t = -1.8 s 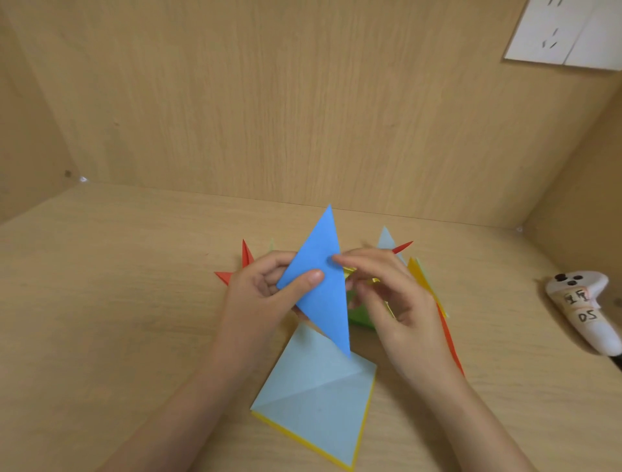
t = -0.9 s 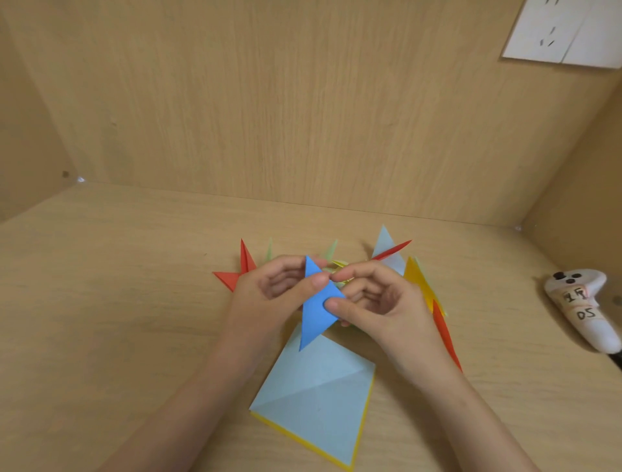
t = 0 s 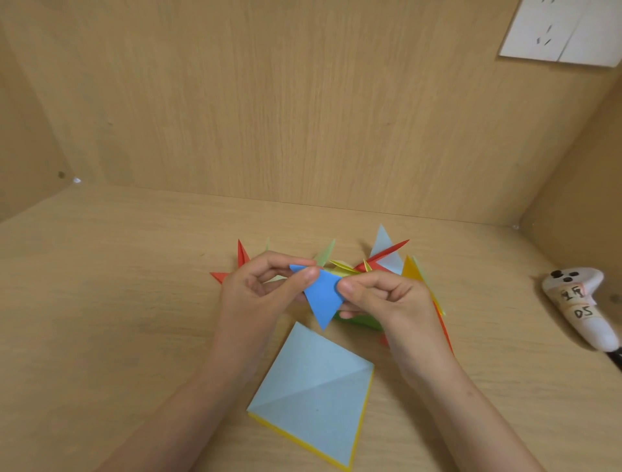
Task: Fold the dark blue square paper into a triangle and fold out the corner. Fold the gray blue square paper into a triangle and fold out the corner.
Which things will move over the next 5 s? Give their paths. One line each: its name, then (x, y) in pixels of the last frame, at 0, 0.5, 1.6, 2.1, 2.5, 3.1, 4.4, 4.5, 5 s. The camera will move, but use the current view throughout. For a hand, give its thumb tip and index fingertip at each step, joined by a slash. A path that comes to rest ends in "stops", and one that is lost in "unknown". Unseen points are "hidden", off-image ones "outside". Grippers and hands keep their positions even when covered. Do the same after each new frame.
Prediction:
dark blue paper: (322, 292) (319, 300) (291, 296) (283, 301) (279, 323) stops
gray blue paper: (313, 390) (313, 390) (313, 390) (318, 388) (323, 356) (323, 288) (317, 284) (323, 285) (315, 285)
left hand: (316, 272)/(315, 267) (313, 279)/(314, 266) (293, 274)/(298, 270) (298, 285)/(294, 273) (292, 264)/(300, 271) (314, 275)/(314, 259) (307, 264)/(307, 260) (311, 266)/(314, 267) (306, 265)/(301, 233)
right hand: (341, 284)/(335, 286) (331, 294)/(331, 299) (334, 292)/(331, 301) (297, 363)/(302, 328) (327, 299)/(338, 299) (361, 267)/(354, 247) (347, 276)/(348, 269) (356, 274)/(350, 266) (338, 296)/(336, 262)

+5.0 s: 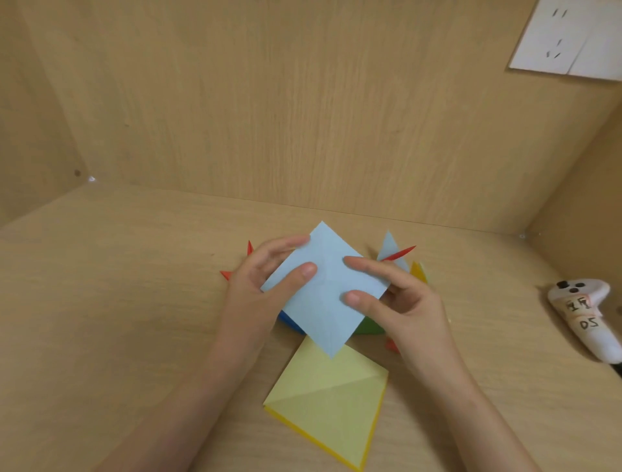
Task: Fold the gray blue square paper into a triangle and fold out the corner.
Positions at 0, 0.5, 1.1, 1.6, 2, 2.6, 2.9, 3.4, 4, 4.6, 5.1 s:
gray blue paper: (326, 287) (332, 279) (335, 280) (335, 261) (340, 254) (343, 270) (325, 298) (321, 282) (330, 286) (332, 285) (324, 289)
left hand: (316, 268)/(311, 236) (330, 285)/(326, 259) (319, 277)/(316, 251) (306, 262)/(310, 256) (305, 263)/(308, 255) (324, 280)/(310, 237) (329, 278)/(320, 265) (314, 268)/(310, 266) (321, 275)/(309, 282) (325, 280)/(318, 282) (330, 288)/(324, 291)
right hand: (346, 299)/(345, 265) (352, 293)/(353, 263) (361, 286)/(356, 269) (374, 277)/(361, 270) (379, 276)/(368, 277) (364, 280)/(376, 269) (344, 298)/(352, 282) (324, 303)/(329, 287) (338, 293)/(338, 297) (338, 291)/(345, 305) (329, 303)/(330, 312)

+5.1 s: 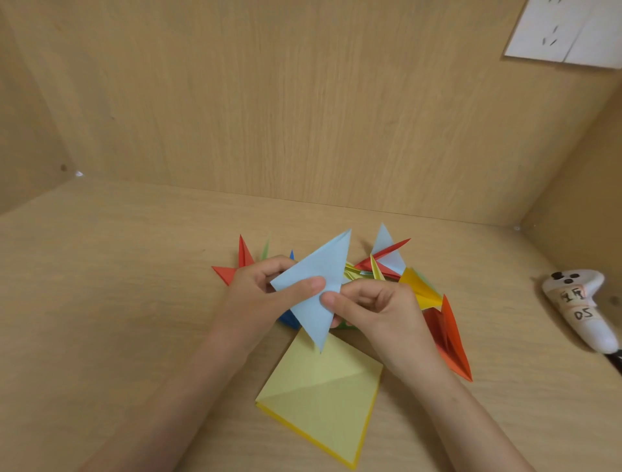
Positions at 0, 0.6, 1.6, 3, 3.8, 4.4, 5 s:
gray blue paper: (316, 283) (305, 282) (306, 282) (333, 308) (313, 281) (324, 280) (329, 278)
left hand: (323, 282)/(316, 285) (321, 273)/(312, 283) (323, 273)/(317, 282) (346, 337)/(341, 270) (332, 301)/(330, 275) (321, 270)/(333, 284) (315, 262)/(332, 255)
right hand: (322, 298)/(323, 307) (316, 303)/(314, 318) (332, 294)/(327, 295) (382, 255)/(375, 271) (339, 294)/(316, 285) (332, 298)/(324, 284) (342, 284)/(347, 268)

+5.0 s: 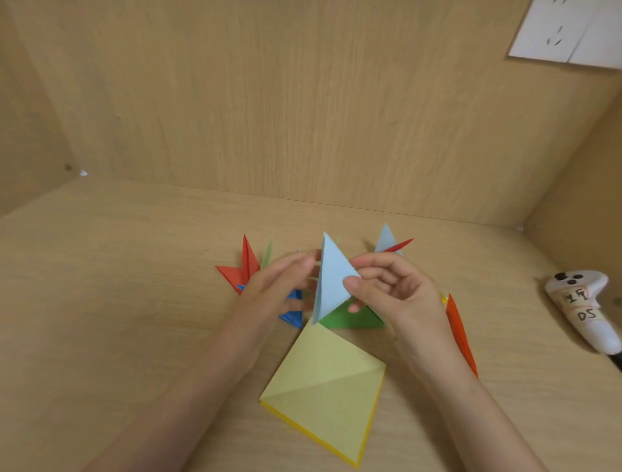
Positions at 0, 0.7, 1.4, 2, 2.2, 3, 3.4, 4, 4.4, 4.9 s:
gray blue paper: (332, 277) (332, 293) (335, 291) (343, 289) (344, 290) (326, 315) (312, 300) (301, 289) (349, 268) (359, 270)
left hand: (319, 261)/(336, 255) (321, 272)/(317, 262) (311, 262)/(317, 262) (303, 259)/(314, 265) (286, 246)/(302, 254) (330, 285)/(335, 285) (312, 267)/(314, 272) (294, 254)/(299, 263) (318, 267)/(320, 267) (342, 345)/(330, 275)
right hand: (346, 284)/(351, 268) (344, 281)/(341, 284) (344, 278)/(338, 282) (350, 276)/(348, 282) (352, 276)/(352, 287) (329, 295)/(330, 302) (324, 300)/(325, 312) (349, 274)/(349, 288) (367, 271)/(364, 259) (378, 270)/(377, 261)

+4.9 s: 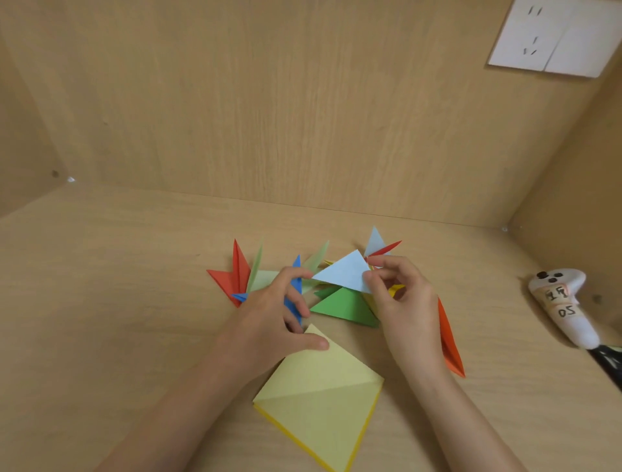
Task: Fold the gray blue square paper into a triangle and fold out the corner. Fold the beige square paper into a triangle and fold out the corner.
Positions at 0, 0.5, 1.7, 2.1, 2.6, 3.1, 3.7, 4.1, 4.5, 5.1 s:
gray blue paper: (347, 272) (337, 280) (351, 335) stops
beige paper: (321, 392) (317, 358) (317, 289) (311, 282) (322, 279) (320, 270) (316, 290) (313, 301) (298, 314) (310, 284)
left hand: (333, 346)/(321, 278) (322, 305)/(310, 248) (306, 271)/(297, 240) (290, 261)/(296, 243) (335, 289)/(319, 261) (313, 275)/(307, 269) (334, 288)/(329, 286) (328, 287)/(324, 286) (311, 272)/(310, 281) (311, 275)/(308, 268)
right hand: (367, 272)/(365, 263) (359, 279)/(358, 271) (372, 286)/(335, 276) (331, 303)/(324, 289) (332, 286)/(345, 271) (320, 293)/(332, 301) (325, 291)/(331, 295) (323, 303)/(327, 307) (312, 312)/(318, 317) (325, 299)/(327, 275)

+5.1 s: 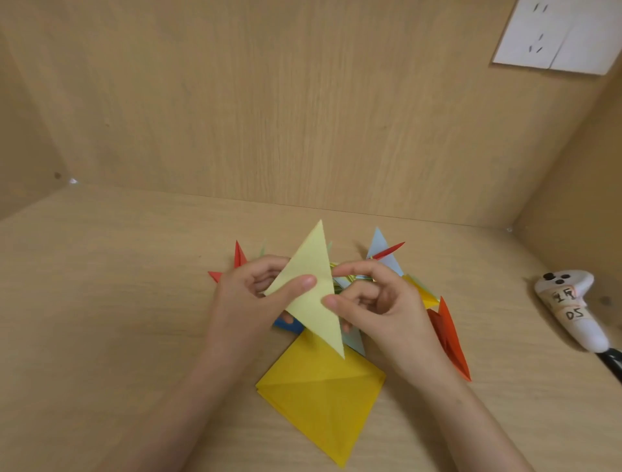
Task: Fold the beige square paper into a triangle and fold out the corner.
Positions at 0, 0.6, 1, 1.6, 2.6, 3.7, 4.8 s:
beige paper: (312, 287) (317, 282) (331, 272) (313, 300) (319, 297) (325, 291) (311, 316)
left hand: (313, 278)/(310, 271) (309, 274)/(319, 270) (316, 273)/(333, 295) (313, 278)/(311, 265) (310, 274)/(308, 265) (301, 267)/(304, 266) (325, 293)/(323, 295)
right hand: (327, 302)/(329, 277) (332, 302)/(316, 291) (347, 281)/(343, 271) (330, 294)/(329, 282) (337, 285)/(329, 288) (340, 286)/(337, 290) (319, 310)/(321, 313)

